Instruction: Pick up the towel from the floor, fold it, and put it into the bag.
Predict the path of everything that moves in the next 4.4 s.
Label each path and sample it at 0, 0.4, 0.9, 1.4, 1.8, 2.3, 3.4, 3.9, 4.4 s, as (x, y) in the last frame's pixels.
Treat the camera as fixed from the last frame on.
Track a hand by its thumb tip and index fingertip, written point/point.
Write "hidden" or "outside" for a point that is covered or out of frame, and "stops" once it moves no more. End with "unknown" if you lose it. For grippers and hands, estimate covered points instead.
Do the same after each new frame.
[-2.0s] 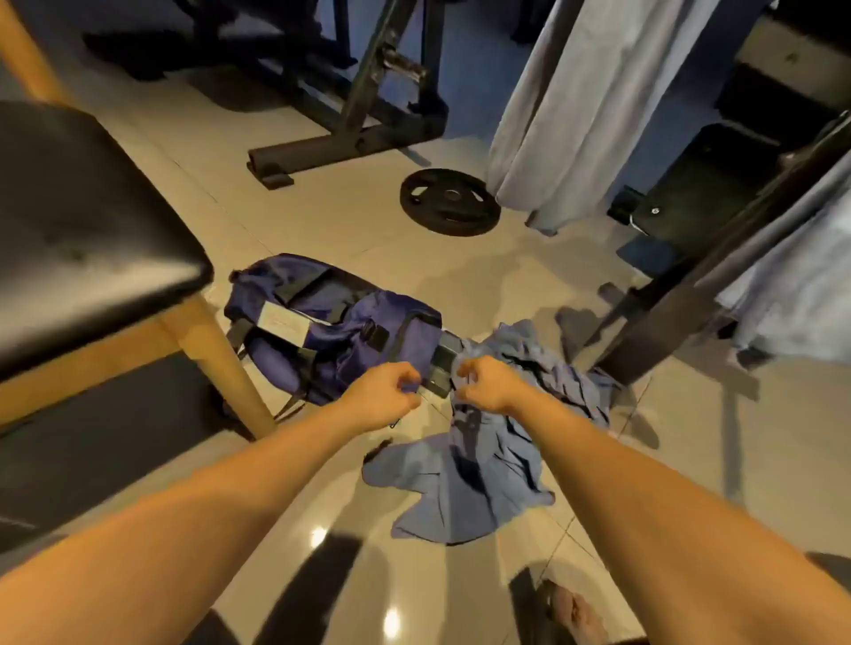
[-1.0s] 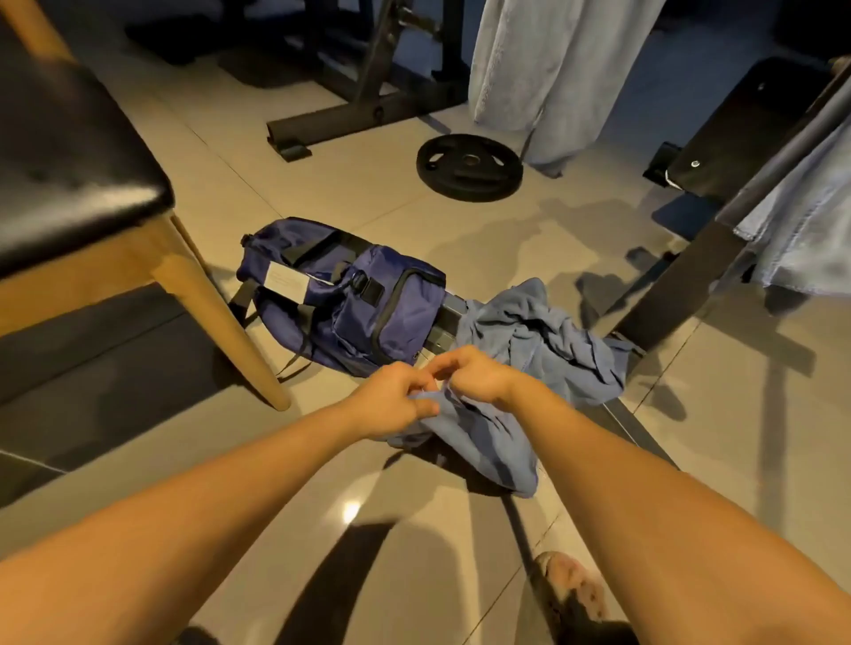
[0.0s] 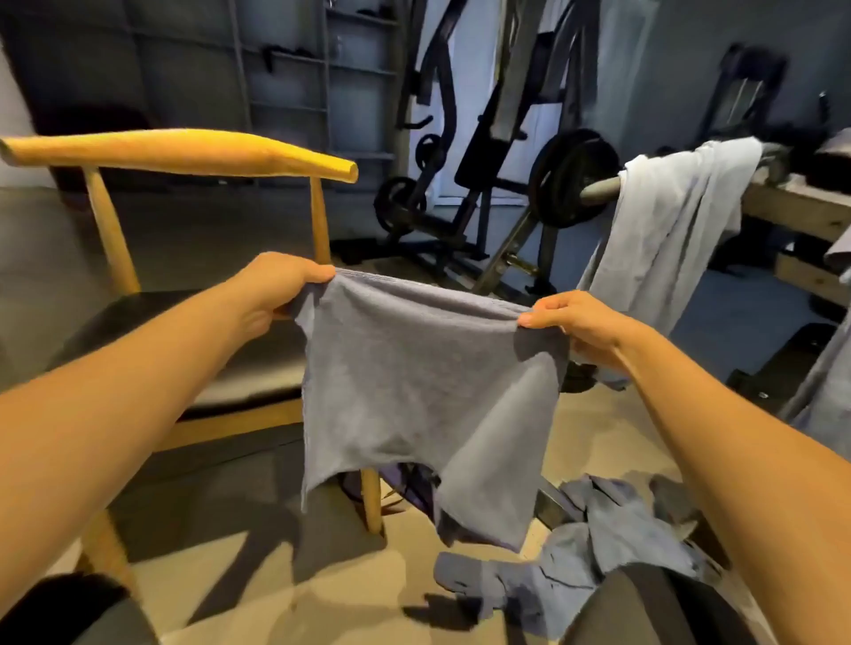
small blue-grey towel: (428, 392) (316, 291) (259, 341) (242, 330) (241, 328) (214, 243) (203, 365) (206, 367) (187, 357)
left hand: (339, 273)/(335, 282) (172, 170)/(173, 184) (237, 225)/(237, 240) (167, 189)/(176, 200) (120, 195)/(108, 201) (31, 101)/(37, 95) (216, 318)/(209, 315) (210, 339)/(210, 338) (203, 308)/(208, 302)
right hand: (515, 321)/(529, 334) (386, 192)/(407, 215) (236, 205)/(264, 230) (273, 259)/(289, 269) (314, 289)/(327, 299) (331, 167)/(326, 184) (263, 313)/(246, 295) (254, 313)/(259, 330) (232, 300)/(222, 303)

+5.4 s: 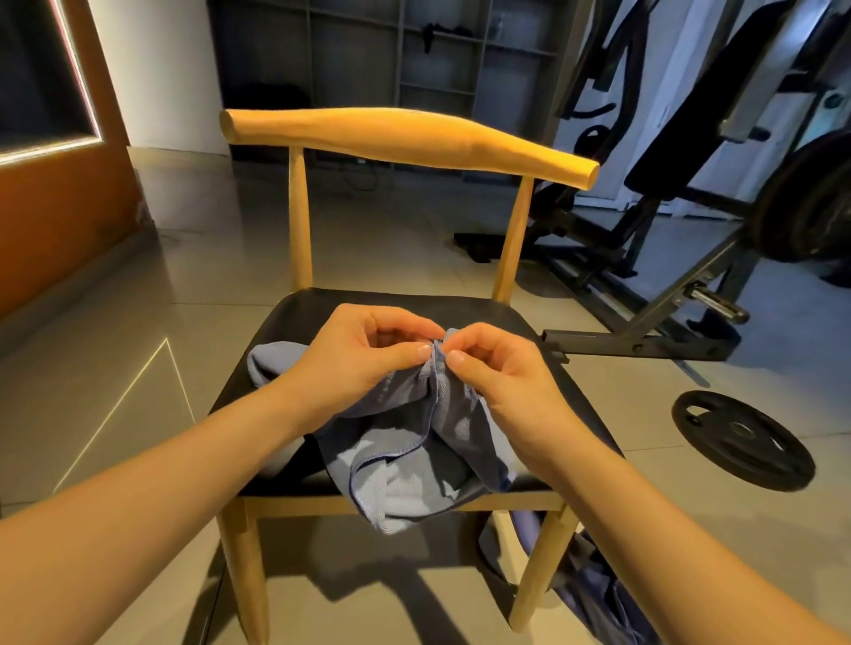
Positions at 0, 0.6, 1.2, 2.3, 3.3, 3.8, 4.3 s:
small blue-grey towel: (406, 439) (424, 431) (478, 416) (478, 420) (463, 407) (463, 395) (464, 345)
left hand: (425, 346)/(439, 332) (396, 383)/(410, 372) (340, 340)/(354, 338) (408, 353)/(409, 352) (418, 306)/(424, 299) (401, 285)/(397, 278) (302, 218)/(313, 217)
right hand: (450, 348)/(435, 358) (500, 362)/(495, 365) (626, 364)/(613, 358) (522, 346)/(538, 358) (445, 308)/(444, 320) (468, 267)/(473, 300) (611, 194)/(603, 254)

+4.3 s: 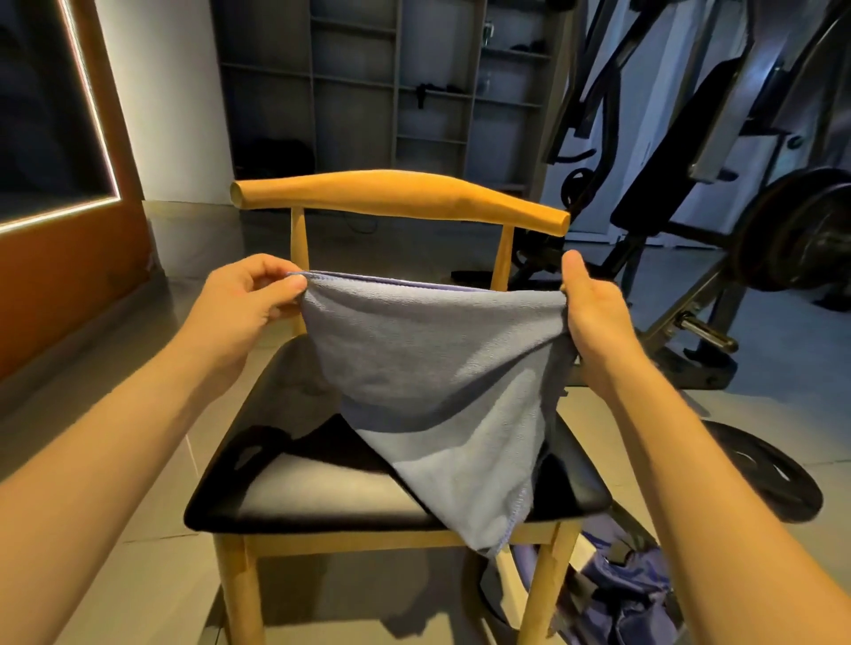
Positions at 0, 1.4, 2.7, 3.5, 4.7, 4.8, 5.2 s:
small blue-grey towel: (445, 386) (377, 413) (386, 414) (405, 458) (396, 427) stops
left hand: (301, 278)/(311, 277) (255, 247)/(254, 245) (140, 184)/(174, 188) (321, 336)/(313, 337) (486, 498)/(471, 496) (485, 489)/(473, 493) (478, 533)/(468, 506)
right hand: (568, 249)/(565, 301) (550, 331)/(548, 331) (606, 237)/(606, 210) (488, 330)/(480, 328) (530, 469)/(534, 485) (532, 465)/(539, 492) (526, 486)/(529, 490)

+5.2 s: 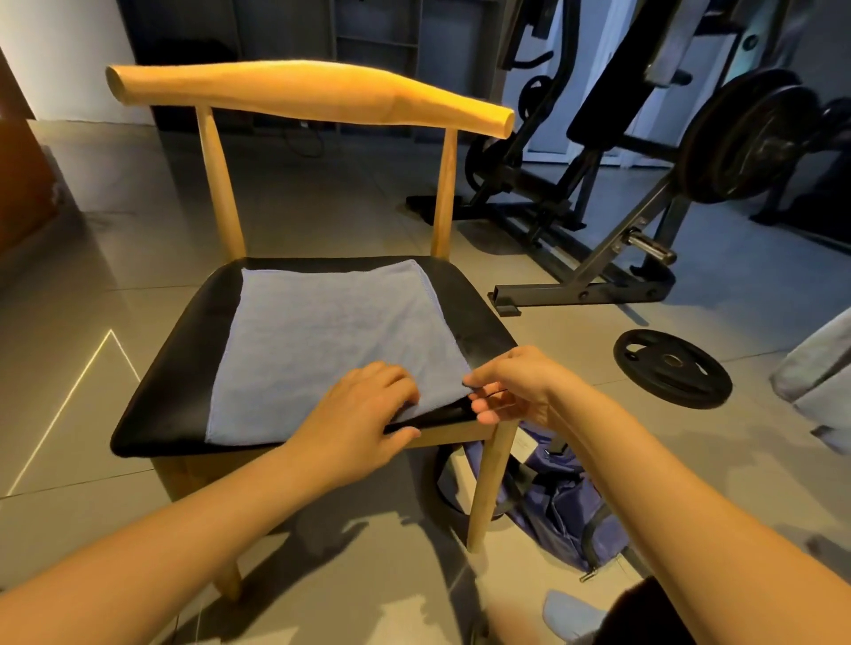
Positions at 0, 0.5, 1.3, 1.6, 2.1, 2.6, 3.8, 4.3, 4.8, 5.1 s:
small blue-grey towel: (332, 346) (355, 349) (369, 339) (363, 326) (367, 341) (365, 339) (370, 332) (372, 319) stops
left hand: (419, 432)/(409, 409) (275, 454)/(284, 429) (233, 313)/(241, 324) (253, 287)/(255, 295) (263, 302)/(262, 317) (254, 300)/(250, 318) (294, 397)/(289, 359) (297, 352)/(299, 352) (295, 344)/(301, 338) (299, 340)/(312, 332)
right hand: (465, 387)/(468, 391) (500, 388)/(491, 388) (515, 289)/(506, 298) (457, 250)/(450, 259) (454, 291)/(455, 302) (448, 296)/(448, 303) (482, 333)/(491, 328) (307, 381)/(315, 361) (328, 367)/(341, 343) (345, 343)/(365, 366)

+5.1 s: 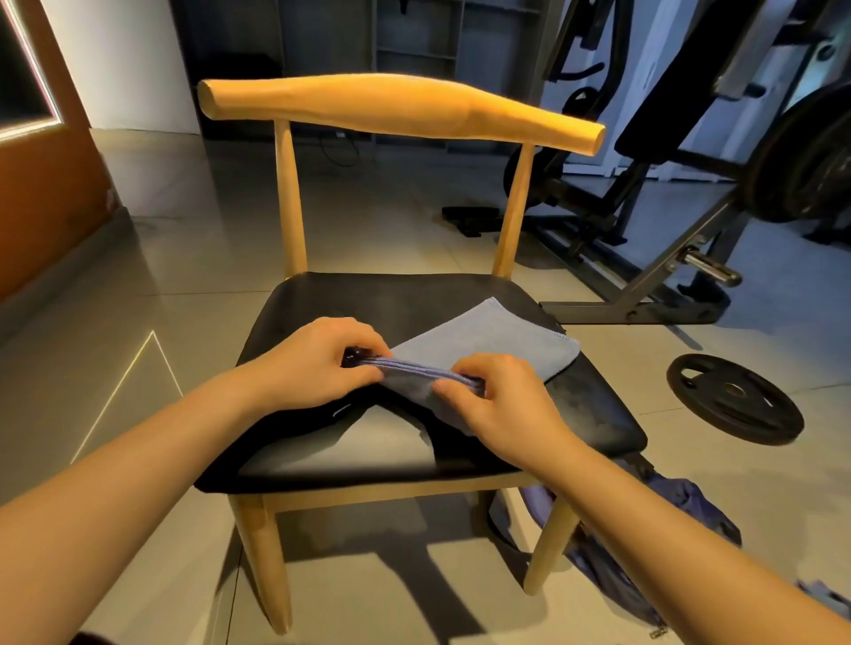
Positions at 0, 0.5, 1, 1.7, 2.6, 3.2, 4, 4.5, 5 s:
small blue-grey towel: (472, 352) (460, 370) (465, 369) (469, 366) (469, 361) (449, 372) stops
left hand: (384, 370)/(397, 362) (374, 362)/(384, 369) (389, 363)/(395, 365) (402, 373)/(406, 375) (419, 380)/(415, 376) (422, 377)/(415, 374) (429, 375)/(427, 356) (433, 376)/(417, 367) (423, 362)/(417, 346)
right hand: (438, 378)/(458, 403) (448, 407)/(452, 431) (450, 422)/(467, 430) (463, 415)/(484, 437) (498, 393)/(509, 411) (494, 386)/(477, 385) (476, 381)/(484, 371) (478, 366)/(480, 358) (479, 368)/(478, 363)

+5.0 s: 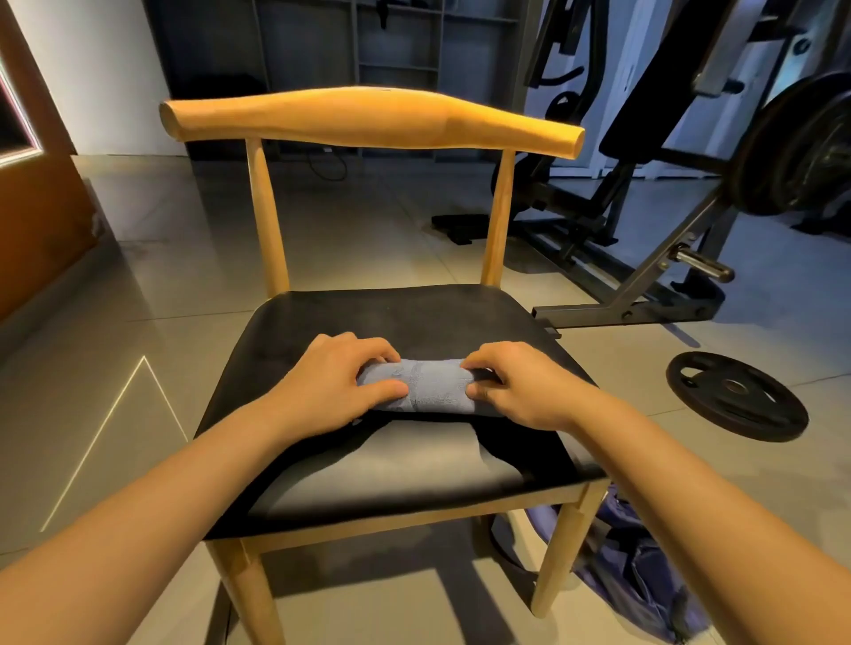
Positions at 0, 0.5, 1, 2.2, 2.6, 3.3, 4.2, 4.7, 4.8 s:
small blue-grey towel: (432, 386) (425, 376) (421, 370) (461, 361) (593, 375) (730, 436) (665, 553) (845, 584) outside
navy blue duffel bag: (625, 565) (625, 565) (625, 565) (625, 565) (625, 565) (625, 565) (625, 565) (720, 604) (739, 635)
left hand: (407, 384)/(401, 365) (405, 372)/(399, 359) (395, 362)/(384, 373) (440, 384)/(430, 360) (540, 429)/(533, 388) (738, 485)/(717, 490) (617, 484)/(637, 438) (678, 563)/(671, 506) (691, 583)/(678, 515)
right hand: (468, 386)/(466, 380) (463, 387)/(455, 361) (454, 380)/(448, 341) (503, 350)/(518, 327) (600, 358)/(575, 387) (719, 391)/(724, 382) (654, 528)/(666, 528) (816, 575)/(843, 575) outside

